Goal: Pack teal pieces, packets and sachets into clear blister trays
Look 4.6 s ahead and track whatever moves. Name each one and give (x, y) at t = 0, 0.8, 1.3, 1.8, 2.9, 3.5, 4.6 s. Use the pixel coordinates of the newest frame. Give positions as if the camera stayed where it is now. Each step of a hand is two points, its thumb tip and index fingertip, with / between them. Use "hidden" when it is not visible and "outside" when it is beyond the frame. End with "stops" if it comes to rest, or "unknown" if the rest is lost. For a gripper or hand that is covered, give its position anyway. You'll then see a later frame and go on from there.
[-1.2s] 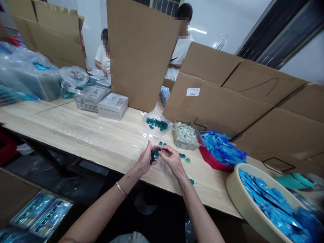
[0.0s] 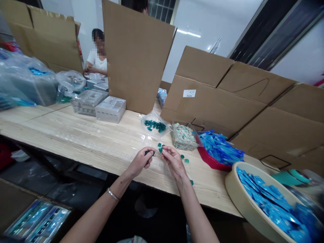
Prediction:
first handful of teal pieces: (149, 154) (145, 158) (140, 160) (141, 162) (142, 158) (142, 157) (147, 158)
small teal piece: (161, 150) (155, 151) (156, 144) stops
left hand: (153, 151)/(154, 151) (152, 154)/(152, 155) (147, 155)/(148, 156) (147, 154)/(148, 155) (147, 151)/(148, 150) (146, 149)/(149, 148) (154, 155)/(157, 152)
right hand: (165, 151)/(164, 148) (158, 151)/(156, 149) (158, 144)/(155, 144) (155, 145)/(155, 148) (156, 145)/(155, 145) (155, 146)/(154, 147) (157, 155)/(156, 155)

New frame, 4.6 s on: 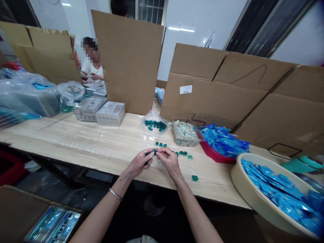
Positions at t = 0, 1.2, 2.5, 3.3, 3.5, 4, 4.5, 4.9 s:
first handful of teal pieces: (148, 157) (138, 156) (139, 158) (138, 153) stops
small teal piece: (155, 152) (153, 143) hidden (152, 143) stops
small teal piece: hidden hidden (139, 151) (144, 148) (142, 149) (144, 150) (143, 152) (147, 146)
left hand: (155, 153)/(157, 150) (144, 150)/(147, 149) (137, 144)/(145, 150) (144, 151)/(145, 145) (143, 152)/(146, 146) (145, 151)/(146, 149) (142, 152)/(147, 149) (142, 151)/(143, 147)
right hand: (157, 153)/(157, 153) (154, 145)/(153, 143) (140, 153)/(138, 150) (147, 149)/(145, 148) (146, 151)/(143, 150) (148, 152)/(145, 153) (146, 152)/(144, 151) (148, 146)/(147, 145)

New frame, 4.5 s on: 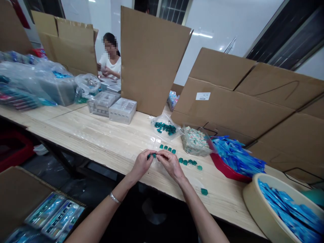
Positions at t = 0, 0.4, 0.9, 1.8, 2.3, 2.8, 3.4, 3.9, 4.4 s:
first handful of teal pieces: (149, 157) (147, 155) (143, 155) (144, 156) (145, 157) (147, 153) (155, 157) (154, 157) (145, 153)
small teal piece: (154, 155) (158, 149) (158, 144) (157, 145) (157, 145) (157, 145) (157, 145) (157, 145) hidden
small teal piece: hidden hidden hidden hidden (147, 151) (156, 148) (163, 154) (159, 155) (157, 148)
left hand: (153, 155)/(158, 153) (153, 154)/(153, 150) (151, 153)/(151, 152) (151, 151)/(152, 152) (143, 142)/(152, 144) (155, 151)/(157, 149) (161, 157)/(163, 154) (158, 156)/(160, 153) (151, 149)/(151, 147)
right hand: (158, 156)/(156, 154) (159, 150)/(158, 148) (159, 143)/(156, 145) (157, 145)/(157, 149) (150, 152)/(148, 151) (159, 149)/(157, 146) (164, 158)/(161, 151) (162, 159)/(157, 153) (159, 147)/(158, 145)

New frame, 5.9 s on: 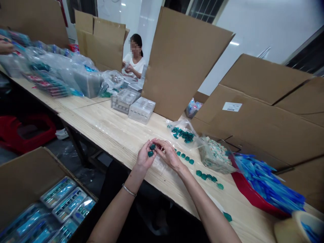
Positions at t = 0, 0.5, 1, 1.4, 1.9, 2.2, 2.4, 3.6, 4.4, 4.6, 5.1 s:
first handful of teal pieces: (151, 152) (152, 151) (153, 150) (154, 149) (156, 148) hidden hidden (144, 148) (149, 151) (148, 152) hidden
small teal piece: (153, 146) (161, 142) (164, 141) (162, 143) (164, 146) (166, 145) (164, 147) (164, 145) hidden hidden hidden
small teal piece: hidden hidden hidden hidden hidden hidden hidden hidden (150, 146) (154, 143) (160, 142)
left hand: (151, 141)/(155, 139) (160, 144)/(161, 140) (159, 144)/(159, 143) (162, 147)/(161, 144) (164, 147)/(162, 148) (162, 146)/(161, 148) (162, 147)/(164, 148) (148, 140)/(150, 138) (147, 138)/(154, 138) (146, 137)/(152, 137) (141, 137)/(145, 135)
right hand: (155, 148)/(151, 144) (162, 144)/(162, 141) (166, 143)/(166, 141) (164, 146)/(163, 145) (168, 149)/(166, 143) (169, 147)/(168, 142) (167, 147)/(167, 143) (163, 144)/(163, 145) (151, 148)/(147, 146) (157, 143)/(155, 139) (161, 142)/(157, 142)

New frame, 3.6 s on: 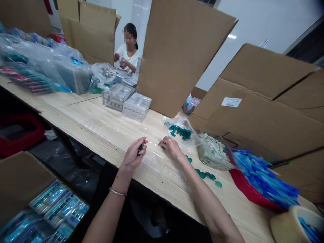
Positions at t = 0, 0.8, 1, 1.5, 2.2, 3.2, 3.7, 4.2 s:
small teal piece: hidden (146, 147) (151, 143) (157, 141) hidden (158, 144) stops
small teal piece: hidden hidden hidden (136, 150) (140, 152) (156, 137) (153, 137) (150, 138)
left hand: (144, 140)/(145, 138) (142, 138)/(150, 137) (141, 137)/(148, 136) (136, 137)/(140, 135) (137, 137)/(145, 136) (141, 139)/(143, 137) stops
right hand: (160, 143)/(160, 144) (147, 149)/(143, 146) (153, 143)/(151, 139) (157, 141)/(153, 141) (147, 149)/(144, 144) (154, 140)/(153, 139) (153, 138)/(151, 137) (149, 138)/(149, 141)

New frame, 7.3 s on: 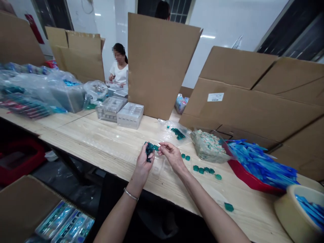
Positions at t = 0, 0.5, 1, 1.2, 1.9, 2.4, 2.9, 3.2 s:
second handful of teal pieces: (149, 151) (134, 148) (124, 147) (124, 147) (135, 148) (131, 150) (117, 148) (118, 146)
small teal piece: (156, 148) (147, 140) (140, 138) (140, 139) (135, 138) stops
left hand: (149, 143)/(148, 146) (132, 142)/(132, 142) (121, 140)/(121, 139) (122, 140)/(123, 139) (133, 141)/(135, 139) (129, 141)/(132, 139) (115, 141)/(117, 139) (116, 140)/(118, 138)
right hand: (161, 147)/(159, 144) (148, 143)/(149, 137) (141, 139)/(141, 135) (140, 138)/(140, 136) (138, 137)/(133, 136) (137, 136)/(136, 134) (134, 138)/(133, 137) (134, 140)/(133, 141)

